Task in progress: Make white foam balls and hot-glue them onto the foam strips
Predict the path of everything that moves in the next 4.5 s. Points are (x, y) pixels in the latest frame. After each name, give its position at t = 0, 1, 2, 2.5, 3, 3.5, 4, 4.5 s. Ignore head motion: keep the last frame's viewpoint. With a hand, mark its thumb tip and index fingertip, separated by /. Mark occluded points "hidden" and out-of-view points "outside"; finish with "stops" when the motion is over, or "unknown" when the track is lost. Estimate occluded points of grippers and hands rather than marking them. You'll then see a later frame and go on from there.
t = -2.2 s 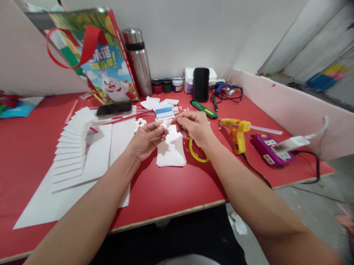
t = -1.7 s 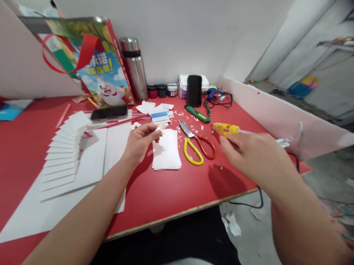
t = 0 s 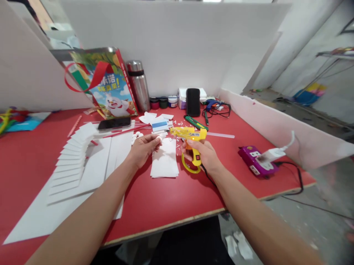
yellow hot glue gun: (193, 137) (183, 137) (182, 137) (189, 136) (216, 136) stops
right hand: (187, 140)/(185, 147) (181, 145)/(184, 154) (182, 144)/(186, 156) (190, 141)/(189, 148) (212, 138)/(220, 150) (218, 153)/(226, 154) (174, 142)/(167, 137) (172, 144)/(166, 139)

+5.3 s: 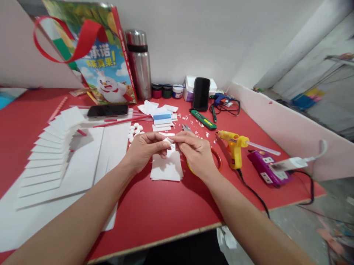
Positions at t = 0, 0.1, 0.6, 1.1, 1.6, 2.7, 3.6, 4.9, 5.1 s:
right hand: (181, 145)/(167, 140) (181, 145)/(167, 140) (183, 146)/(166, 142) (181, 146)/(165, 144) (179, 147)/(165, 142) (178, 150)/(168, 146) (172, 145)/(176, 143) (169, 145)/(176, 144) (171, 143)/(176, 146)

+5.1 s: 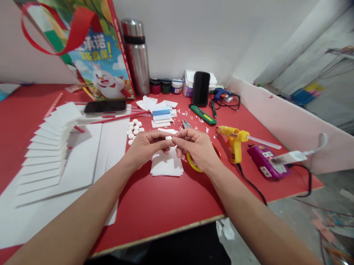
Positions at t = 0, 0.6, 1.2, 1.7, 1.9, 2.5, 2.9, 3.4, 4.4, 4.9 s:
yellow hot glue gun: (235, 138) (235, 138) (235, 138) (235, 138) (235, 138) (235, 138) (241, 138) (214, 153) (208, 153) (210, 155)
left hand: (173, 143)/(175, 139) (173, 143)/(175, 142) (173, 141)/(169, 139) (171, 141)/(168, 138) (171, 141)/(167, 138) (172, 141)/(169, 138) stops
right hand: (171, 138)/(176, 141) (173, 140)/(175, 142) (178, 134)/(179, 139) (198, 118)/(207, 137) (195, 123)/(202, 131) (236, 151)/(243, 153) (230, 141)/(240, 155) (204, 160)/(200, 169) (197, 160)/(202, 173) (198, 161)/(204, 174)

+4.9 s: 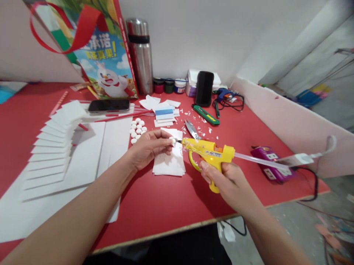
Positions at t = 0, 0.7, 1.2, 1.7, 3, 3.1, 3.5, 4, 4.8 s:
yellow hot glue gun: (213, 155) (230, 147) (245, 140) stops
right hand: (200, 162)/(206, 175) (217, 151)/(218, 166) (234, 143)/(240, 151) (249, 159)/(252, 143) (173, 142)/(176, 139) (173, 142)/(176, 140) (175, 142)/(176, 143) stops

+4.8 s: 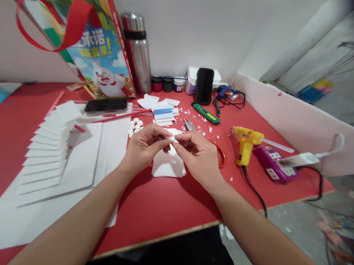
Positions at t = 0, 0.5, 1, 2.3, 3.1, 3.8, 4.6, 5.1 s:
left hand: (174, 141)/(171, 137) (170, 136)/(166, 133) (174, 140)/(169, 136) (174, 140)/(169, 137) (171, 139)/(169, 135) (176, 144)/(172, 138) (171, 136)/(170, 130) (170, 136)/(169, 131)
right hand: (176, 144)/(175, 143) (177, 141)/(180, 139) (182, 135)/(181, 140) (181, 144)/(181, 126) (185, 131)/(189, 145) (175, 139)/(176, 139) (195, 136)/(198, 147) (201, 152)/(205, 145)

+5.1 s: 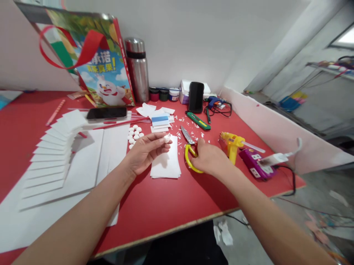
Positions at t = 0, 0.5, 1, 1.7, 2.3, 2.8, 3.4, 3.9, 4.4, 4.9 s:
scissors with yellow and red handles: (194, 148) (210, 155) (193, 165) (192, 168) (196, 174) (199, 185) (200, 182) (199, 183) (202, 183) (213, 171)
small white foam piece: (168, 138) (168, 139) (171, 144) (170, 148) (175, 150) (182, 157) (187, 160) (188, 160) (189, 161) (183, 153)
left hand: (168, 140)/(166, 136) (168, 143)/(167, 137) (170, 147)/(169, 142) (174, 150)/(172, 145) (179, 154)/(177, 149) (184, 161)/(182, 157) (186, 164)/(184, 159) (188, 165)/(185, 161) (188, 163)/(185, 160) (183, 158)/(180, 150)
right hand: (195, 155)/(198, 148) (199, 166)/(205, 146) (183, 181)/(191, 155) (181, 181)/(189, 157) (188, 184)/(193, 163) (192, 191)/(197, 172) (184, 196)/(197, 174) (180, 196)/(196, 180) (186, 189)/(198, 179) (197, 177)/(207, 164)

